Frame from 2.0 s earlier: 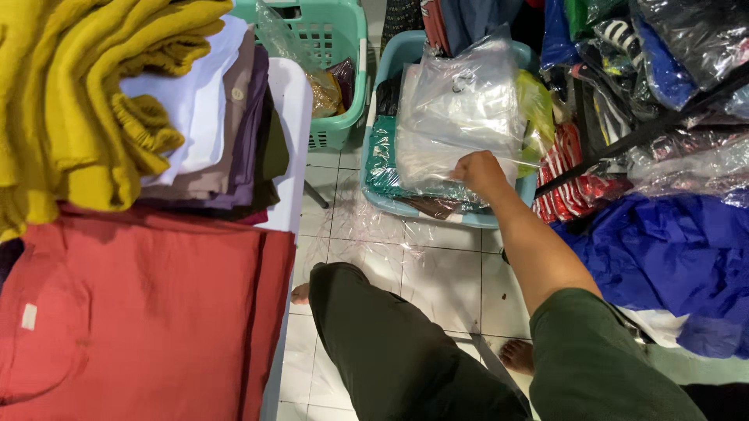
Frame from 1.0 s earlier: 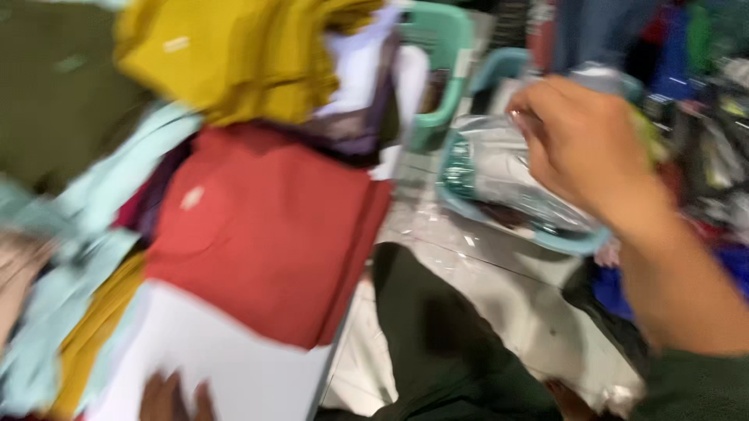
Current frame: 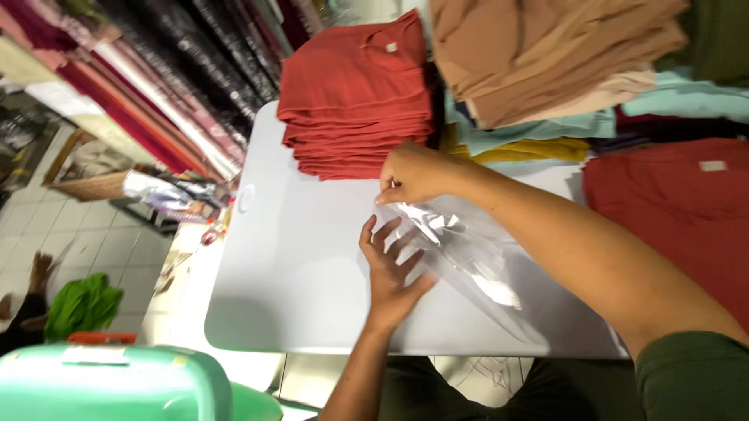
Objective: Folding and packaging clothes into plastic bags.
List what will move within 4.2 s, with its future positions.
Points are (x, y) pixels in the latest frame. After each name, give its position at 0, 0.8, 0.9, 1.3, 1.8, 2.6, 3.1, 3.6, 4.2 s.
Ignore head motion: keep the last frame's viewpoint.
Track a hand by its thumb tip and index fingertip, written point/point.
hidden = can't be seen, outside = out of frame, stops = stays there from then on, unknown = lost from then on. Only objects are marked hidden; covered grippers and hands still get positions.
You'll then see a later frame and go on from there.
clear plastic bag: (468, 263) (396, 248) (404, 241) (390, 279) (398, 266) (391, 263) (394, 285) (392, 284) (393, 264)
left hand: (426, 271)/(375, 219) (315, 247)/(301, 236) (316, 252)/(300, 239) (310, 266)/(272, 236) (384, 266)/(351, 229) (328, 193)/(308, 180) (289, 84)/(287, 98) (291, 101)/(282, 103) (297, 140)/(282, 134)
right hand: (381, 205)/(381, 203) (363, 218)/(366, 189) (372, 250)/(372, 203) (391, 258)/(391, 211) (386, 243)/(379, 201) (386, 162)/(387, 142) (350, 225)/(351, 206) (357, 219)/(368, 208) (345, 213)/(347, 201)

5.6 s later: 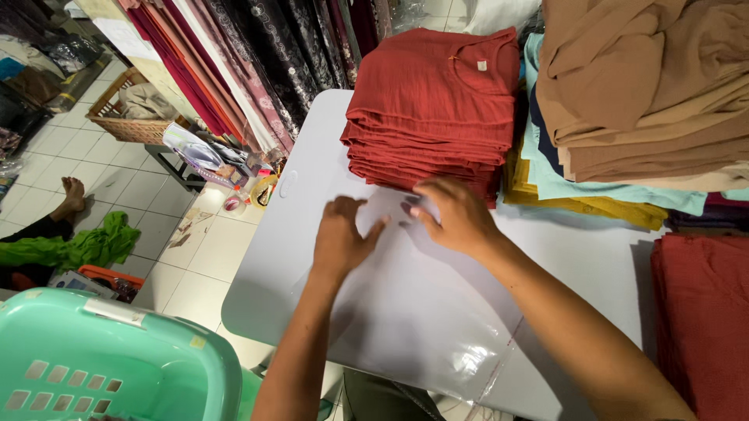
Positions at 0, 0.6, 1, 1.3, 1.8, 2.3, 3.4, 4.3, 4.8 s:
clear plastic bag: (415, 298) (415, 298) (415, 298) (415, 298) (415, 298) (415, 298) (415, 298) (357, 263) (340, 260)
folded red shirt: (433, 80) (438, 82) (439, 97) (435, 115) (434, 172) (461, 277) (490, 277) (485, 248) (472, 249)
left hand: (385, 221)/(367, 202) (371, 97)/(366, 109) (382, 131)/(367, 133) (372, 90)/(365, 117) (380, 131)/(387, 143) (407, 252)/(404, 247) (468, 241)/(474, 257) (401, 285)/(381, 249) (412, 310)/(409, 308)
right hand: (416, 214)/(413, 189) (387, 144)/(384, 145) (462, 107)/(473, 127) (461, 140)/(489, 137) (491, 159)/(499, 154) (503, 258)/(506, 231) (472, 261)/(492, 263) (491, 258)/(494, 229) (490, 266)/(492, 241)

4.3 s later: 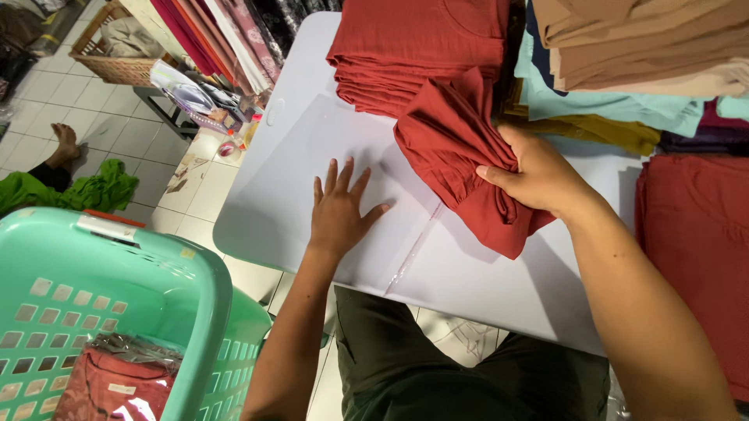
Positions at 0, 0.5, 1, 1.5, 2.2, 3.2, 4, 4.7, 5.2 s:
clear plastic bag: (345, 187) (329, 185) (312, 185) (311, 184) (314, 165) (363, 132) (386, 144) (393, 171) (386, 187)
folded red shirt: (470, 164) (458, 166) (460, 181) (434, 201) (432, 191) (401, 140) (395, 149) (400, 170) (395, 182)
left hand: (388, 208)/(370, 174) (399, 233)/(396, 232) (363, 217)/(369, 206) (375, 224)/(369, 202) (337, 197)/(354, 158) (403, 231)/(439, 192) (363, 153)/(375, 157) (347, 192)/(338, 190) (336, 179)/(326, 166)
right hand: (475, 171)/(480, 144) (474, 181)/(478, 157) (479, 195)/(483, 166) (463, 206)/(440, 184) (443, 182)/(426, 165) (412, 177)/(412, 152) (418, 168)/(411, 130) (417, 185)/(418, 171) (401, 190)/(412, 182)

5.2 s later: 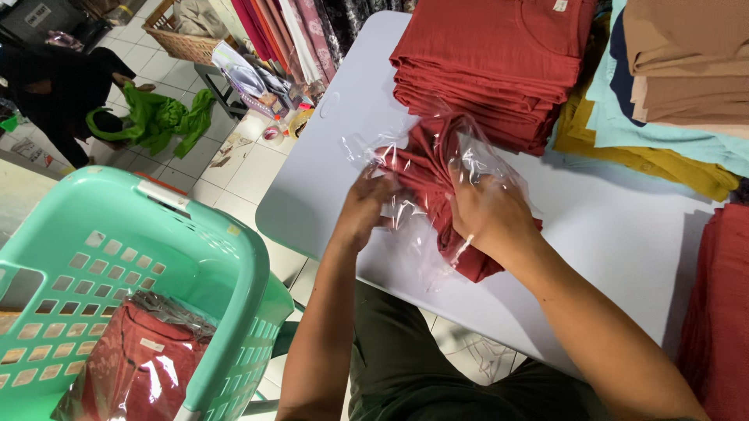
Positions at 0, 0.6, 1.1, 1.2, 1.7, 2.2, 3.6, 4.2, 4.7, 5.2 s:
clear plastic bag: (435, 193) (443, 187) (444, 200) (446, 199) (445, 204) (458, 217) (450, 216) (450, 222) (456, 220) (464, 220)
folded red shirt: (447, 189) (446, 190) (444, 204) (446, 202) (446, 208) (458, 221) (453, 223) (450, 225) (456, 223) (464, 223)
left hand: (388, 178)/(378, 163) (392, 186)/(360, 164) (380, 177)/(345, 172) (380, 176)/(345, 169) (375, 178)/(349, 171) (377, 175)/(359, 164) (349, 180)/(352, 183) (370, 172)/(366, 181) (386, 160)/(385, 166) (398, 160)/(392, 167)
right hand: (453, 198)/(464, 191) (451, 197)/(469, 152) (472, 212)/(464, 196) (463, 208)/(457, 196) (428, 221)/(453, 153) (432, 219)/(463, 168) (387, 207)/(376, 186) (395, 206)/(397, 173) (465, 202)/(495, 161) (460, 213)/(493, 174)

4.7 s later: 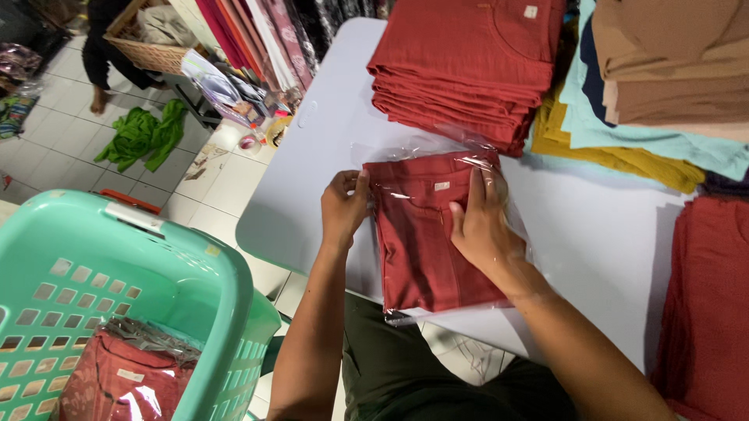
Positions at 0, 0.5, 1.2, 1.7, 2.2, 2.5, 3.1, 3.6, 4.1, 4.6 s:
clear plastic bag: (439, 228) (447, 228) (466, 234) (459, 232) (466, 233) (463, 232) (454, 221) (439, 224) (402, 207) (398, 209)
folded red shirt: (439, 232) (447, 231) (466, 238) (459, 235) (466, 237) (463, 236) (454, 224) (439, 226) (401, 209) (398, 212)
left hand: (366, 172)/(365, 177) (378, 171)/(373, 177) (381, 185)/(380, 191) (387, 169)/(380, 167) (409, 168)/(409, 148) (408, 172)/(400, 160) (381, 189)/(374, 193) (384, 226)/(375, 232) (370, 285)/(365, 280) (466, 240)/(459, 201)
right hand: (447, 210)/(474, 169) (443, 221)/(472, 181) (397, 242)/(396, 205) (447, 225)/(478, 173) (484, 263)/(505, 207) (478, 253)/(501, 200) (413, 274)/(403, 230) (456, 261)/(470, 204) (478, 271)/(472, 265) (479, 219)/(474, 214)

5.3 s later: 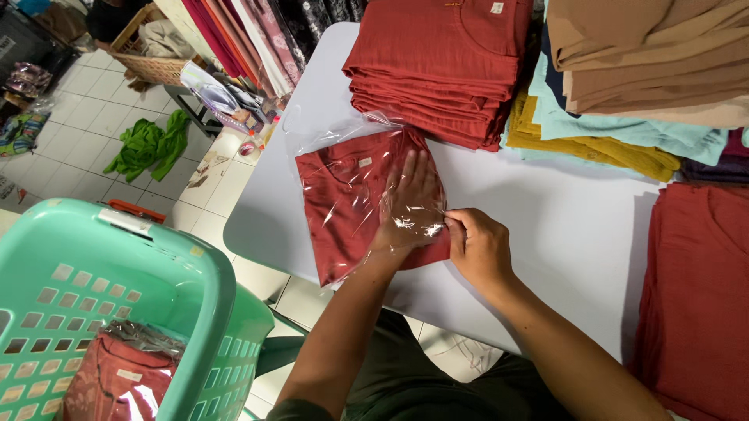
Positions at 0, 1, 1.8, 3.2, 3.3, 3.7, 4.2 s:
clear plastic bag: (369, 201) (346, 200) (348, 195) (340, 208) stops
folded red shirt: (369, 203) (346, 203) (348, 197) (340, 208) stops
left hand: (433, 201)/(433, 163) (397, 170)/(390, 143) (409, 180)/(398, 139) (398, 236)/(387, 198) (403, 264)/(396, 227) (338, 280)/(336, 270) (343, 297)/(326, 284)
right hand: (451, 218)/(448, 216) (428, 228)/(422, 222) (430, 240)/(423, 219) (433, 234)/(419, 218) (437, 231)/(424, 216) (397, 296)/(415, 299) (320, 213)/(325, 167)

